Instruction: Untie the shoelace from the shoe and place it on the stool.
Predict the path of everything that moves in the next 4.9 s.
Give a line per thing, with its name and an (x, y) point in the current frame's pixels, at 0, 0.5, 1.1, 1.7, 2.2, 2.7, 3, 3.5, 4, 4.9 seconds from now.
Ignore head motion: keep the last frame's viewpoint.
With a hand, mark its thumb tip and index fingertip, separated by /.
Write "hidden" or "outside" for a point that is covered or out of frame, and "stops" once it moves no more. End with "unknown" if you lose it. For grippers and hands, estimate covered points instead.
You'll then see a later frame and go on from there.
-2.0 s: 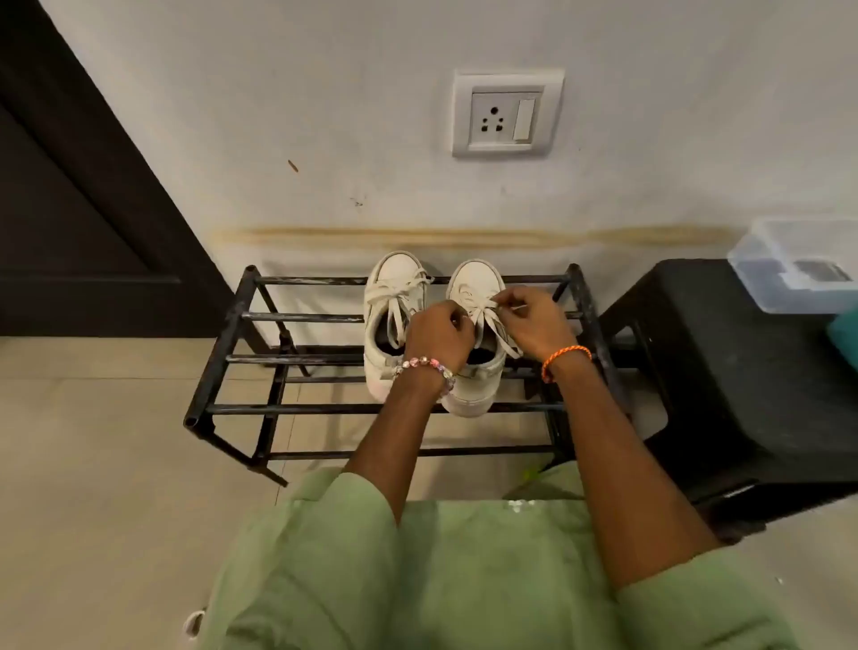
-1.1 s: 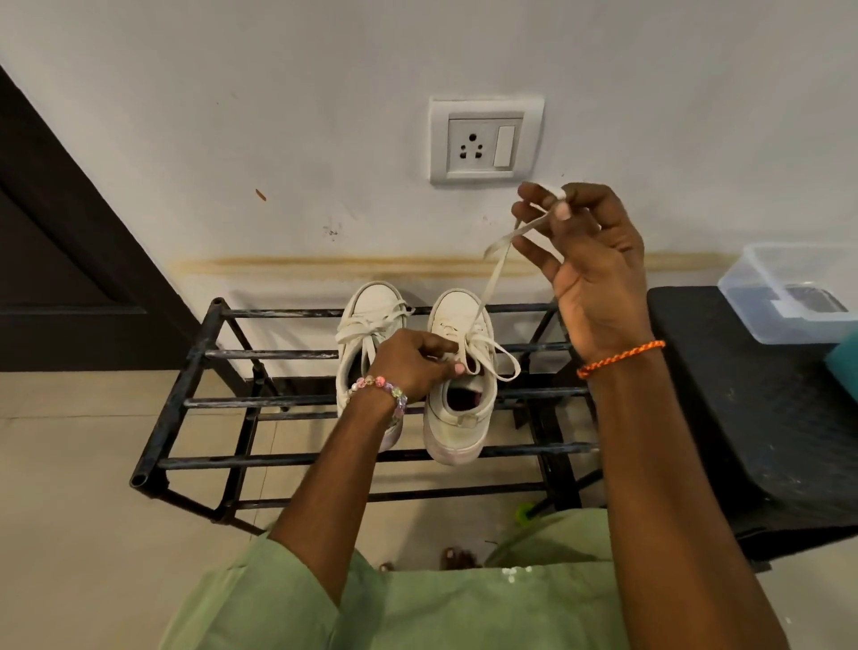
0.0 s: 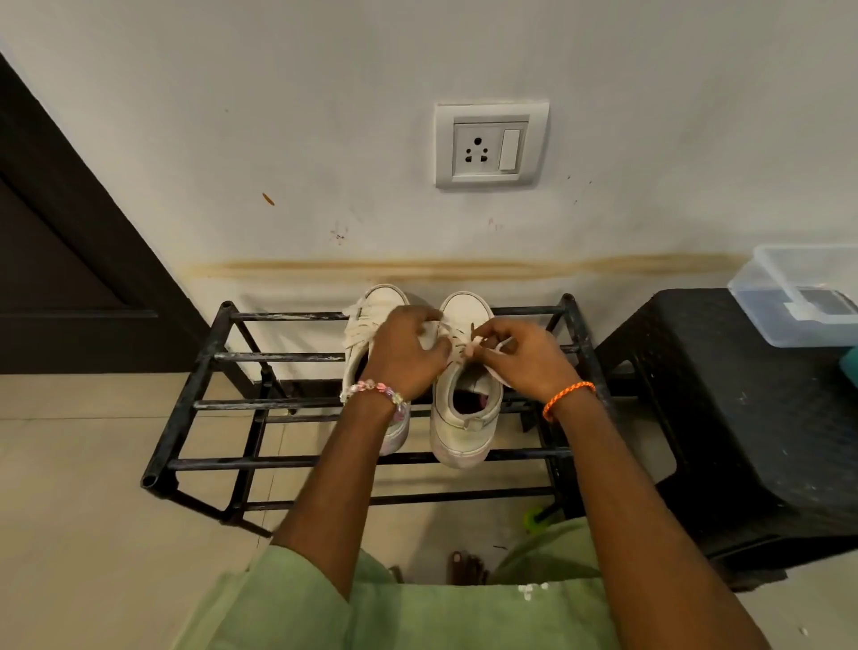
white shoelace: (460, 343) (495, 323) (467, 338) (487, 338) (459, 331) (469, 335) (517, 270) (532, 115) (548, 195) (481, 354)
left hand: (446, 332)/(441, 312) (471, 346)/(455, 329) (447, 309)/(455, 314) (464, 342)/(463, 343) (464, 342)/(458, 360) (470, 346)/(468, 349) (461, 319)/(465, 332) (437, 138)/(447, 145) (370, 115)/(369, 133) (478, 357)/(472, 346)
right hand: (461, 349)/(469, 340) (574, 236)/(569, 229) (484, 345)/(484, 344) (523, 330)/(531, 310) (477, 341)/(469, 343) (487, 338)/(479, 338) (586, 238)/(564, 238) (616, 128)/(587, 118) outside (486, 359)/(492, 357)

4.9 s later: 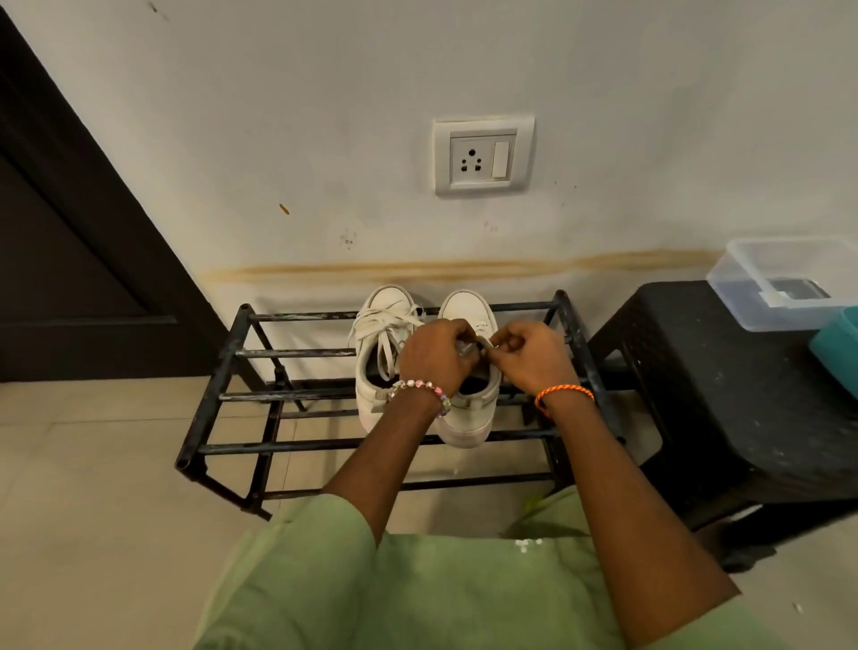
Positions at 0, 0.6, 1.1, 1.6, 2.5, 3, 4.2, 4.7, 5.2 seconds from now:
white shoelace: (480, 342) (483, 337) (471, 329) (485, 334) (476, 325) (477, 320) (470, 311) (483, 332) (460, 329)
left hand: (477, 344)/(472, 335) (484, 335)/(477, 334) (456, 331)/(456, 329) (488, 330)/(484, 322) (490, 323)/(485, 308) (476, 294)/(475, 297) (444, 283)/(442, 282) (489, 330)/(488, 321) (423, 279)/(402, 261)
right hand: (485, 347)/(490, 345) (492, 340)/(500, 348) (488, 337)/(503, 345) (493, 331)/(501, 337) (494, 333)/(502, 337) (495, 335)/(503, 337) stops

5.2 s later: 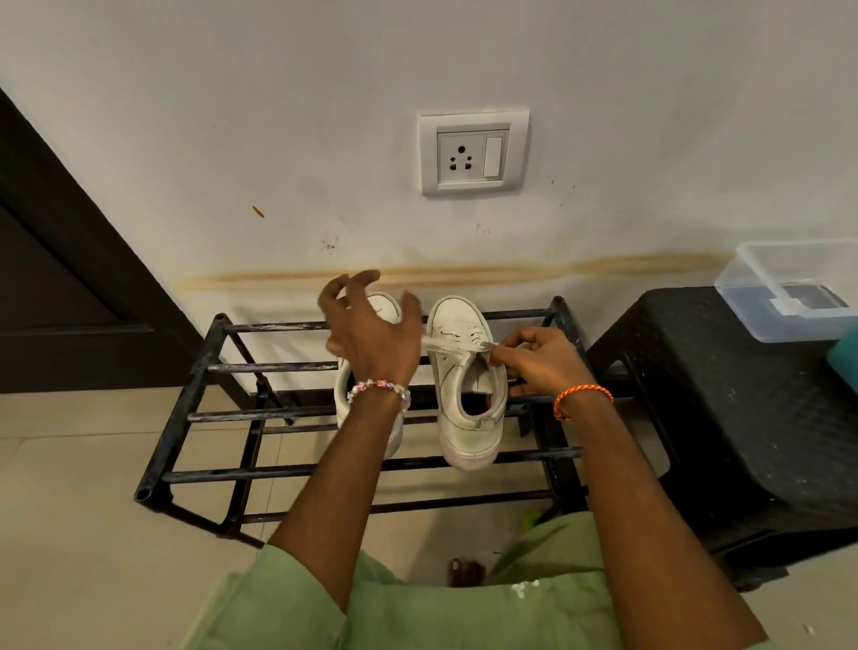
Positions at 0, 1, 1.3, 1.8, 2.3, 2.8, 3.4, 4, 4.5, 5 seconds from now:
white shoelace: (449, 344) (443, 348) (460, 347) (448, 342) (451, 342) (450, 347) (461, 356) (492, 346) (452, 347) (464, 347)
left hand: (407, 290)/(385, 270) (390, 296)/(340, 279) (478, 375)/(453, 351) (456, 370)/(445, 362) stops
right hand: (484, 355)/(494, 353) (483, 354)/(492, 350) (483, 349)/(466, 336) (476, 338)/(476, 339) (505, 322)/(484, 311) (471, 349)/(473, 346) (466, 367)/(463, 353) (531, 297)/(534, 287) (469, 351)/(469, 344) (481, 348)/(475, 342)

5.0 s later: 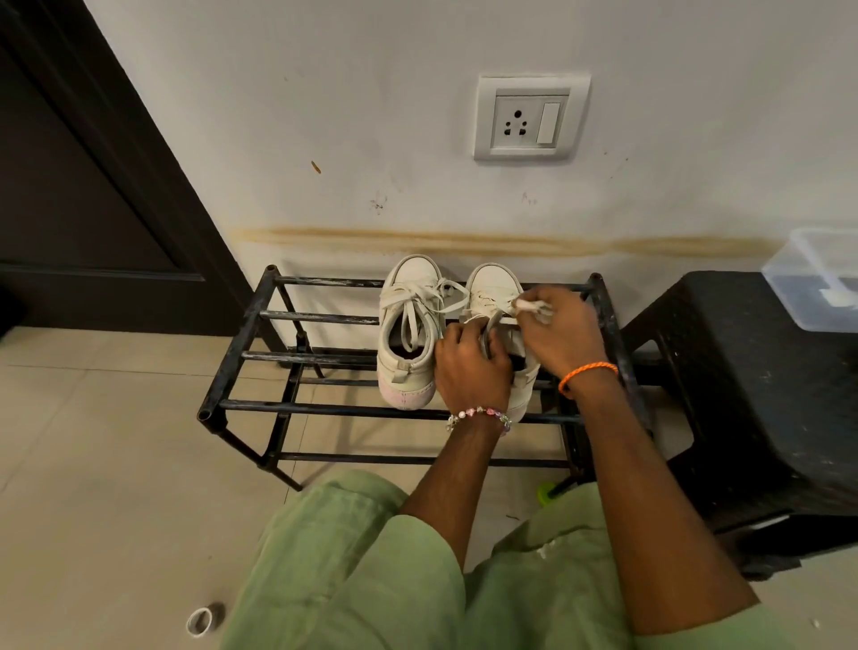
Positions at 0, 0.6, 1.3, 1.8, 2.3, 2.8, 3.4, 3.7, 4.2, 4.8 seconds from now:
white shoelace: (504, 307) (521, 306) (507, 308) (456, 290) (496, 307) (521, 307) (501, 302) (517, 306) (474, 271) (467, 325)
left hand: (492, 330)/(485, 324) (493, 334)/(485, 328) (501, 316)/(498, 296) (514, 299)/(512, 295) (475, 299)/(475, 306) (511, 298)/(507, 300) (492, 279)/(494, 277) (521, 305)/(510, 299) (475, 245)/(480, 244) (503, 303)/(495, 300)
right hand: (521, 309)/(515, 304) (542, 296)/(544, 293) (514, 313)/(522, 311) (527, 313)/(535, 323) (523, 310)/(534, 321) (524, 307)/(535, 318) (526, 314)/(530, 315) (526, 317)/(529, 314) (523, 320)/(523, 315) (517, 311)/(521, 312)

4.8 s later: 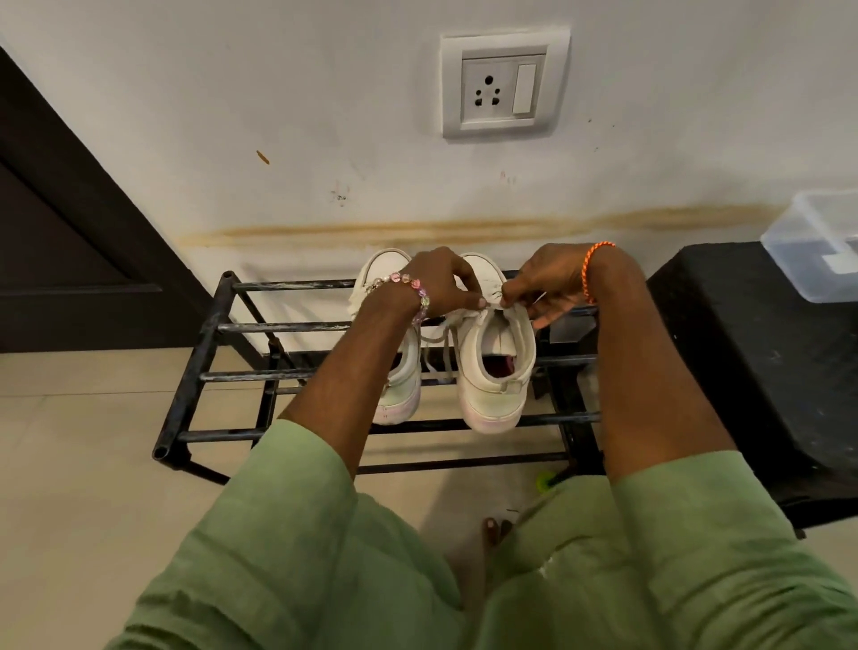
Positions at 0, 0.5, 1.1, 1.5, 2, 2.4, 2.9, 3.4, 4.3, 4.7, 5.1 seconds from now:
white shoelace: (449, 326) (446, 283) (499, 294) (499, 298) (496, 300) (459, 303) (501, 293) (466, 304) (506, 301) (484, 302) (523, 275)
left hand: (486, 299)/(478, 296) (431, 218)/(440, 222) (500, 302)/(493, 298) (497, 293)/(491, 312) (498, 280)/(487, 280) (475, 242)/(470, 243) (497, 286)/(488, 276) (454, 256)/(416, 219) (489, 318)/(474, 318) (484, 317)/(470, 321) (486, 318)/(472, 325)
right hand: (503, 307)/(507, 307) (506, 298)/(514, 301) (504, 304)/(513, 298) (517, 300)/(523, 290) (517, 300)/(526, 288) (509, 300)/(516, 292) (510, 296)/(519, 294) (509, 292)/(494, 286) (544, 280)/(529, 273) (487, 309)/(484, 306) (545, 214)/(540, 221)

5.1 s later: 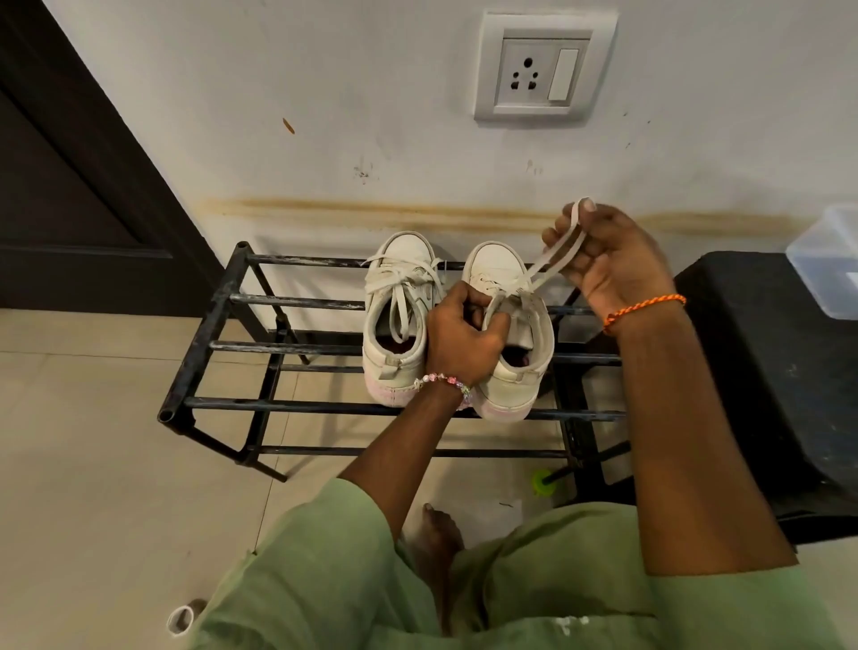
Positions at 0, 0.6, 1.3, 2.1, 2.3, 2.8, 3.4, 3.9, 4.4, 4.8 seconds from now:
white shoelace: (547, 265) (510, 280) (507, 294) (513, 289) (536, 291) (525, 288) (525, 289) (513, 288) (499, 273) (517, 283)
left hand: (503, 308)/(488, 313) (500, 310)/(486, 313) (503, 310)/(480, 317) (505, 309)/(479, 323) (507, 307)/(480, 322) (528, 291)/(512, 264) (515, 277)/(516, 270) (509, 274)/(507, 276) (545, 278)/(534, 280) (518, 286)/(507, 286)
right hand: (575, 204)/(570, 212) (508, 274)/(511, 275) (511, 294)/(511, 296) (515, 291)/(519, 296) (549, 268)/(551, 289) (533, 280)/(542, 277) (553, 301)/(549, 296) stops

